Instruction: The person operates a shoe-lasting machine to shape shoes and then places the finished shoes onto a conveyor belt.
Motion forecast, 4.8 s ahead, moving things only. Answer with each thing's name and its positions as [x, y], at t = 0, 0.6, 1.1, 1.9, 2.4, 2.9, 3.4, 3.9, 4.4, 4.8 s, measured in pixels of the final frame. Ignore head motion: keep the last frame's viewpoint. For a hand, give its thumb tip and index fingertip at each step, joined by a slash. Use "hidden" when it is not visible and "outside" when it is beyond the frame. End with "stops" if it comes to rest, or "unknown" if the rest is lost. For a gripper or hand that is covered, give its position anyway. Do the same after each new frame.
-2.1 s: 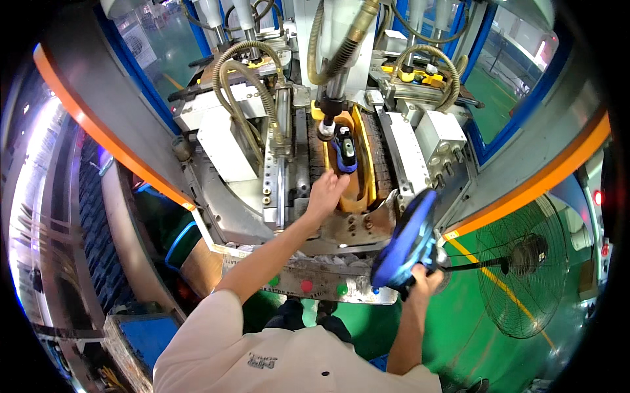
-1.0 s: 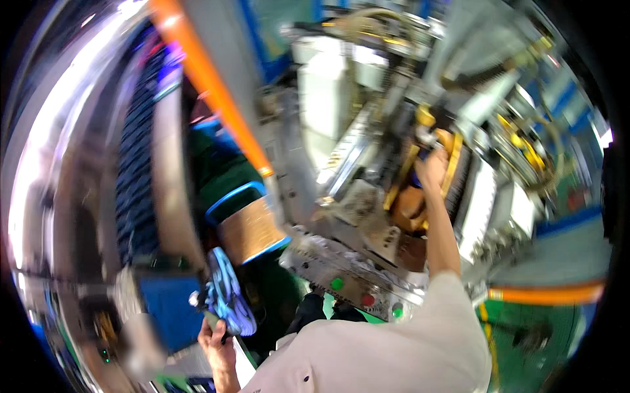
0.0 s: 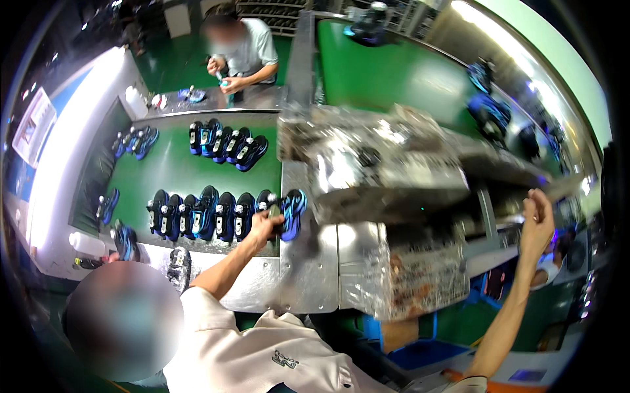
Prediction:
black and blue shoe: [289, 213] [274, 143] [267, 151] stops
black and blue shoe: [489, 118] [521, 135] [498, 87] outside outside hidden outside outside hidden hidden
black and blue shoe: hidden hidden hidden hidden outside outside outside [351, 377] [275, 235] [280, 211]
left hand: [284, 217]/[280, 214] [281, 156]/[268, 153] [313, 253]/[315, 251] outside outside outside outside [341, 370]/[337, 365] [276, 238]/[267, 234] [283, 229]/[270, 222]
right hand: [531, 203]/[535, 195] [526, 119]/[524, 128] [497, 95]/[517, 52] outside outside unknown

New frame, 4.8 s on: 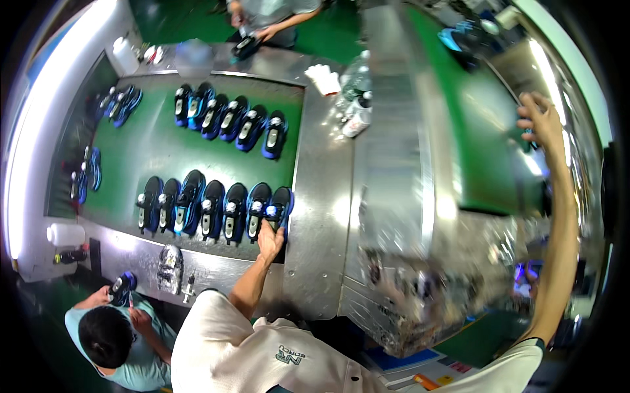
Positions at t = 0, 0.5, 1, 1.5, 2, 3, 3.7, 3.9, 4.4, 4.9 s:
black and blue shoe: [280, 209] [279, 211] [267, 214] stops
black and blue shoe: [467, 43] [476, 58] [439, 360] outside outside outside outside hidden hidden hidden
black and blue shoe: hidden hidden hidden hidden outside outside [338, 376] [307, 306] [293, 212] [290, 211]
left hand: [281, 230]/[266, 219] [278, 234]/[258, 220] [400, 324]/[407, 344] outside outside outside [324, 362]/[321, 357] [303, 296]/[297, 293] [293, 231]/[276, 216] [290, 237]/[273, 221]
right hand: [522, 95]/[529, 96] [468, 44]/[478, 50] [470, 380]/[486, 369] outside outside outside outside outside/[413, 392] [552, 193]/[550, 187] [533, 141]/[530, 133]

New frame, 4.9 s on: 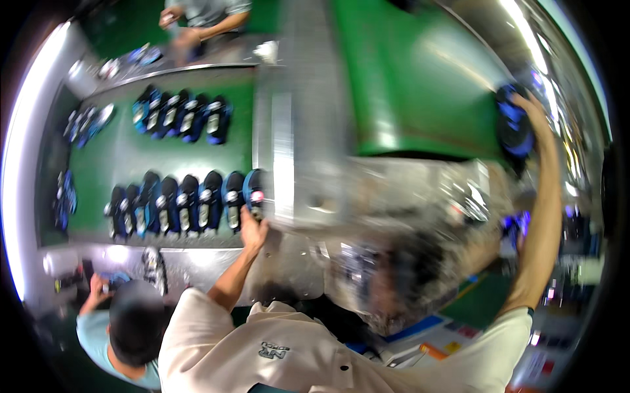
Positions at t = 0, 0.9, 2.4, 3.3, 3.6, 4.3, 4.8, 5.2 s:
black and blue shoe: [255, 195] hidden hidden [241, 199] stops
black and blue shoe: [514, 126] [412, 385] outside hidden hidden hidden hidden hidden
black and blue shoe: hidden hidden outside [301, 315] [271, 220] [273, 205] [268, 207] [268, 207]
black and blue shoe: hidden hidden hidden hidden [577, 237] outside [522, 144] outside
left hand: [262, 220]/[243, 208] [407, 389]/[409, 385] outside [296, 312]/[291, 309] [269, 225]/[253, 215] [284, 221]/[264, 206] [314, 270]/[313, 258] [414, 364]/[406, 367]
right hand: [505, 89]/[501, 81] outside outside [390, 374]/[395, 372] [482, 330]/[484, 328] outside [534, 201]/[548, 155] [425, 388]/[435, 381]

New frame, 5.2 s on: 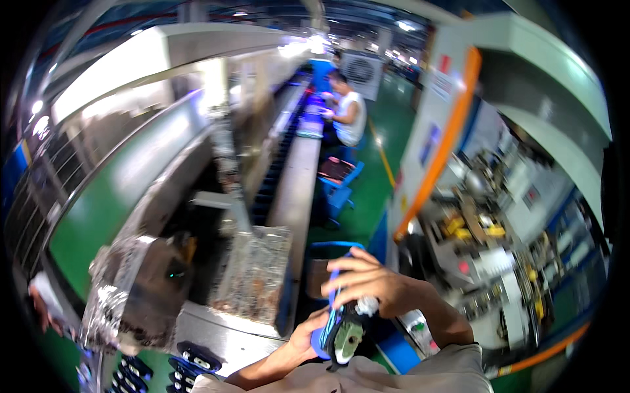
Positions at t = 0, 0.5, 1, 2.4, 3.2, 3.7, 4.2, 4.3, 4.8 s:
black and blue shoe: hidden [527, 294] [504, 283] [379, 350] [150, 369] [135, 370] stops
black and blue shoe: [343, 322] [483, 309] [523, 342] [496, 277] hidden hidden hidden hidden hidden
left hand: [322, 312]/[352, 307] [466, 318]/[461, 298] [498, 296]/[491, 283] [362, 363]/[356, 361] [153, 370]/[153, 375] [154, 373]/[148, 372] [290, 383]/[289, 380] outside/[295, 392] [315, 381]/[326, 386]
right hand: [365, 303]/[344, 295] [464, 322]/[471, 314] [515, 357]/[518, 359] [416, 314]/[414, 309] [298, 215]/[311, 219] [311, 219]/[319, 222] [283, 228]/[288, 231] [281, 230]/[283, 230] [324, 275]/[322, 278]

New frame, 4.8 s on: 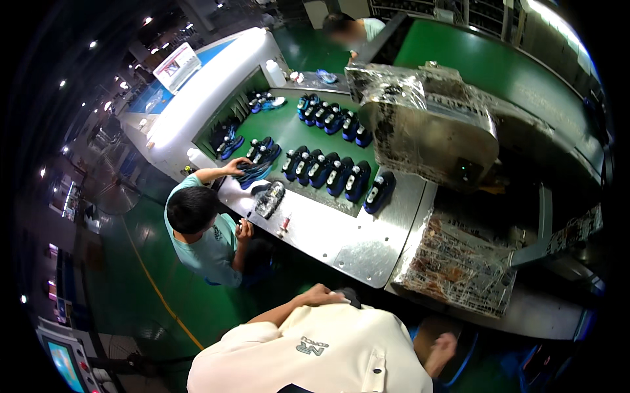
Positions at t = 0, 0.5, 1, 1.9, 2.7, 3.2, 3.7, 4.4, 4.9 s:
black and blue shoe: hidden hidden hidden hidden hidden [591, 130] [591, 130] [534, 70] [518, 173]
left hand: [340, 296]/[330, 302] [358, 299]/[354, 299] [340, 276]/[338, 272] [300, 292]/[300, 288] [292, 312]/[292, 311] [303, 302]/[302, 300] [549, 139]/[556, 113] [549, 78]/[541, 66] [500, 108]/[495, 89]
right hand: [449, 337]/[446, 333] [408, 336]/[406, 337] [385, 330]/[385, 331] [360, 363]/[361, 363] [360, 385]/[362, 385] [380, 369]/[382, 370] [495, 288]/[499, 287] [487, 276]/[491, 279] [490, 296]/[529, 284]

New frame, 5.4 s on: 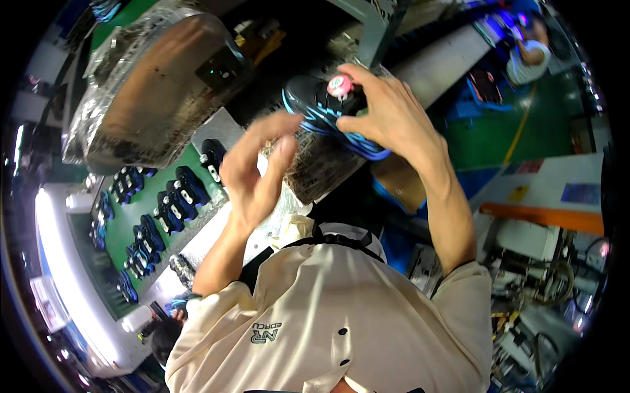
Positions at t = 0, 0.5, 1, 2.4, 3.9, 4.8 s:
black and blue shoe: hidden hidden [495, 364] [490, 306] [184, 164] hidden
black and blue shoe: [333, 116] [317, 97] [453, 301] [481, 315] hidden hidden
left hand: [294, 134]/[293, 117] [287, 154]/[277, 123] [439, 297]/[441, 286] [450, 297]/[448, 269] [223, 170]/[200, 169] [232, 186]/[229, 174]
right hand: [352, 114]/[353, 72] [333, 102]/[340, 68] [431, 320]/[463, 307] [485, 316]/[486, 324] outside unknown

